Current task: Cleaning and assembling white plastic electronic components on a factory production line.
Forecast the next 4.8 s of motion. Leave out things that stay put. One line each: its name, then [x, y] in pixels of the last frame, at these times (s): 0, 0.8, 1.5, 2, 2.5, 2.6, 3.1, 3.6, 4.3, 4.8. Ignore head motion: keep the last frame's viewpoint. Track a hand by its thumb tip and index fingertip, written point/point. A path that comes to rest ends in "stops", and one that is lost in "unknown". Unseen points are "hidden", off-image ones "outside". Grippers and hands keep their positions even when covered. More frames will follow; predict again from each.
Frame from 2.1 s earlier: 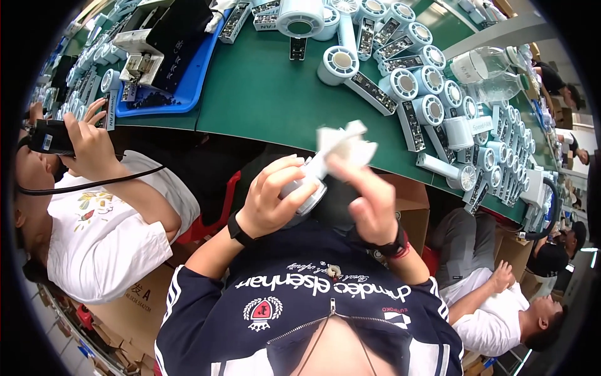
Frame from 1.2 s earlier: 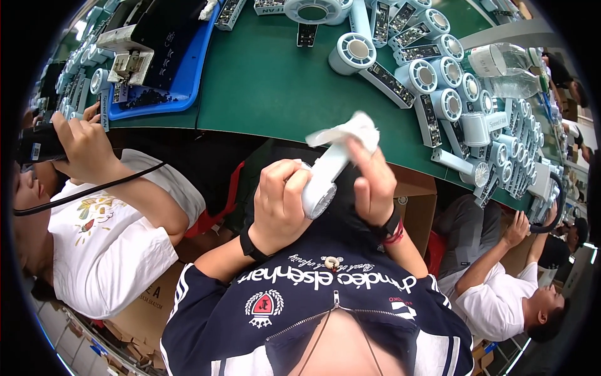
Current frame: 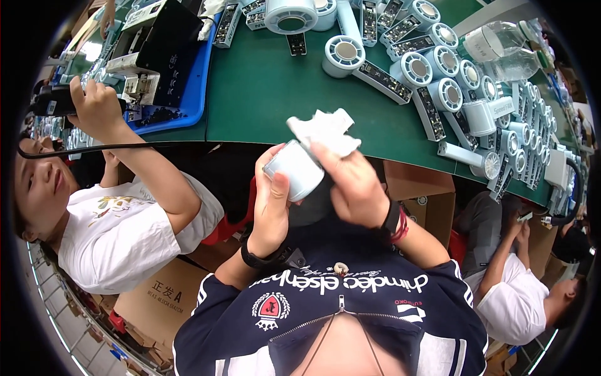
white wiping cloth: [325, 133] [480, 162] [551, 187] [434, 178] [355, 116] [337, 133] [392, 112] [385, 114] [382, 144] [379, 135]
light blue handheld fan: [299, 167] [448, 172] hidden hidden hidden hidden hidden hidden hidden hidden
light blue handheld fan: [359, 67] [359, 67] [360, 67] [342, 133] [329, 162] [328, 164] [335, 161] [366, 169] [371, 175] [374, 182]
left hand: [270, 171]/[282, 146] [329, 149]/[339, 131] [339, 67]/[318, 56] [347, 162]/[320, 112] [344, 187]/[309, 150] [343, 185]/[308, 149] [342, 189]/[310, 152] [354, 196]/[363, 197] [362, 211]/[375, 216] [339, 176]/[375, 211]
right hand: [348, 160]/[330, 120] [465, 178]/[482, 166] [556, 192]/[556, 189] [468, 174]/[453, 155] [339, 178]/[342, 134] [348, 169]/[351, 126] [400, 125]/[409, 102] [397, 154]/[384, 123] [405, 198]/[382, 153] [397, 207]/[376, 156]

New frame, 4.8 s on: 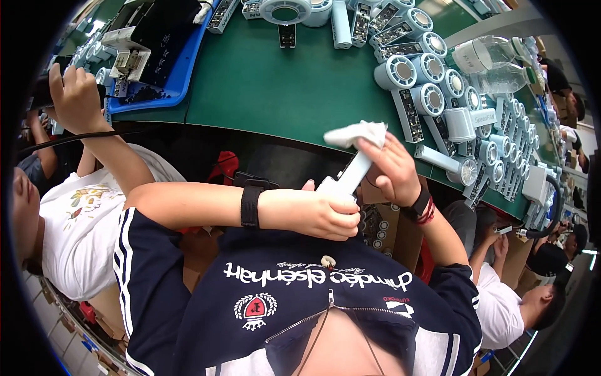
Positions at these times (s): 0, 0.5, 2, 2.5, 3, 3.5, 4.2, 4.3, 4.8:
white wiping cloth: [357, 134] [376, 137] [320, 115] [238, 98] [234, 103] [232, 104] [281, 158] [301, 168] [328, 166]
light blue handheld fan: [347, 181] [358, 164] hidden hidden hidden hidden hidden hidden hidden
light blue handheld fan: hidden outside outside outside outside outside [337, 93] stops
light blue handheld fan: hidden hidden outside outside outside hidden [331, 60] stops
left hand: [313, 173]/[347, 210] [320, 202]/[359, 213] [310, 122]/[311, 116] [242, 101]/[241, 99] [238, 107]/[236, 105] [237, 106]/[236, 103] [287, 165]/[288, 155] [305, 174]/[306, 164] [329, 168]/[327, 136]
right hand: [369, 206]/[352, 155] [368, 172]/[377, 143] [381, 98]/[376, 65] outside [421, 16]/outside outside [323, 156]/[342, 76] [306, 204]/[320, 122] [342, 173]/[339, 135]

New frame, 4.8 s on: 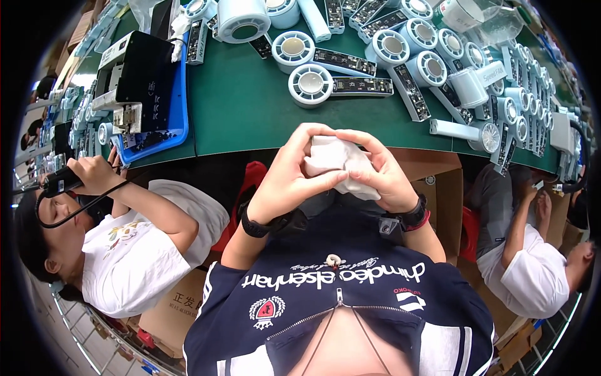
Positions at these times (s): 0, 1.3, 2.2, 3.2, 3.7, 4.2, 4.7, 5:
white wiping cloth: [338, 164] [390, 89] [381, 125] [391, 103] [536, 148] [556, 161] [499, 134] [324, 130]
light blue handheld fan: [331, 86] [340, 135] [364, 164] [365, 142] [555, 147] [550, 147] hidden hidden
light blue handheld fan: [315, 55] [315, 55] [315, 55] [315, 55] [315, 55] [315, 55] [306, 106] [320, 165]
left hand: [339, 166]/[330, 134] [347, 153]/[316, 120] [351, 183]/[378, 194] [350, 160]/[366, 135] [316, 95]/[300, 69] [272, 54]/[258, 61] [298, 131]/[270, 78] [325, 184]/[294, 148]
right hand: [353, 169]/[342, 129] [336, 158]/[358, 106] [406, 187]/[370, 135] [373, 148]/[382, 111] [541, 148]/[547, 150] [563, 153]/[563, 155] [535, 153]/[522, 125] [370, 177]/[363, 130]

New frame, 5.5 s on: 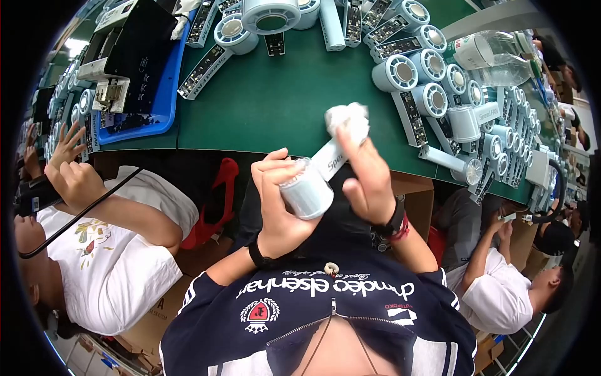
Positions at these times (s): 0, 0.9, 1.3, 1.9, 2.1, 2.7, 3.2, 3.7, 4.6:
white wiping cloth: [347, 122] [359, 154] [347, 165] [382, 151] [474, 177] [531, 188] [444, 200] [333, 151] [326, 164]
light blue handheld fan: [315, 180] [346, 195] [346, 199] [364, 191] [493, 181] hidden hidden hidden hidden
light blue handheld fan: [221, 53] [221, 53] [221, 53] [221, 53] [221, 53] [235, 29] [277, 178] [297, 197] [296, 206]
left hand: [320, 197]/[302, 164] [336, 214]/[353, 226] [334, 221]/[353, 231] [349, 213]/[368, 174] [276, 107]/[258, 62] [249, 53]/[232, 15] [266, 198]/[289, 178] [296, 209]/[312, 217] [300, 211]/[305, 212]
right hand: [334, 209]/[331, 140] [388, 218]/[359, 161] [378, 215]/[354, 159] [368, 180]/[382, 157] [477, 189]/[488, 185] [529, 177]/[530, 174] [469, 196]/[470, 177] [319, 223]/[316, 168] [319, 217]/[315, 165]

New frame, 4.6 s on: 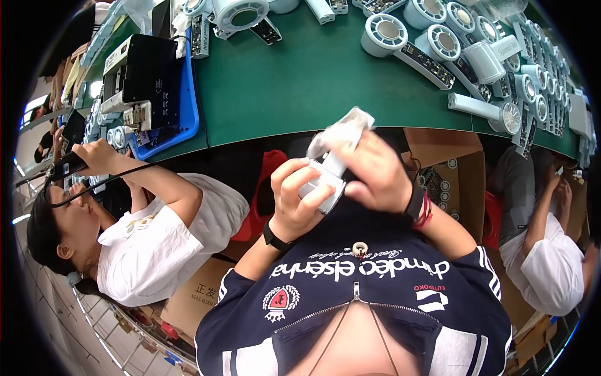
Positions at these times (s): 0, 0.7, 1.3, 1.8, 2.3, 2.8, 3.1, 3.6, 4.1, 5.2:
white wiping cloth: [340, 133] [321, 123] [321, 110] [377, 121] [387, 82] [415, 98] [494, 162] [511, 207] hidden hidden
light blue handheld fan: [326, 181] [311, 171] [300, 160] [335, 178] [331, 162] [394, 149] [527, 167] [535, 219] [562, 114] hidden
pair of light blue handheld fans: hidden hidden hidden hidden hidden hidden outside outside hidden [277, 64]
left hand: [331, 186]/[329, 184] [328, 205]/[297, 158] [262, 166]/[294, 148] [337, 215]/[320, 166] [332, 207]/[309, 156] [367, 123]/[386, 133] outside outside unknown
right hand: [342, 187]/[331, 136] [341, 167]/[325, 117] [360, 141]/[323, 111] [401, 161]/[374, 121] [401, 133]/[384, 98] [415, 128]/[419, 101] [504, 165]/[507, 158] [527, 210]/[529, 206] [554, 109]/[555, 117] unknown

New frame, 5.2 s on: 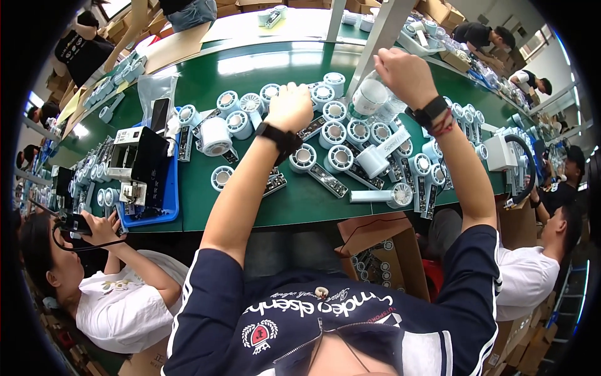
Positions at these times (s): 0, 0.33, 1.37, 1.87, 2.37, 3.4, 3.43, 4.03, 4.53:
white wiping cloth: hidden hidden [399, 236] hidden hidden [270, 207] [277, 199] [254, 228] [261, 214]
light blue handheld fan: [329, 83] [333, 83] [304, 189] [276, 197] [274, 206] [261, 245] [262, 243] [267, 239] [247, 239]
clear plastic bottle with green and white label: [371, 94] [457, 142] [455, 251] [443, 144] [366, 95] [345, 103] stops
left hand: [308, 105]/[302, 94] [311, 88]/[310, 85] [282, 215]/[280, 197] [250, 217]/[250, 200] [285, 213]/[293, 190] [268, 252]/[264, 249] [268, 253]/[263, 250] [275, 257]/[252, 235] [238, 250]/[249, 238]
right hand: [381, 60]/[391, 63] [509, 164]/[514, 154] [423, 195]/[416, 205] [497, 161]/[494, 156] [355, 57]/[372, 55] [272, 237]/[270, 211] [274, 233]/[274, 207] [275, 256]/[272, 221] [277, 237]/[261, 211]

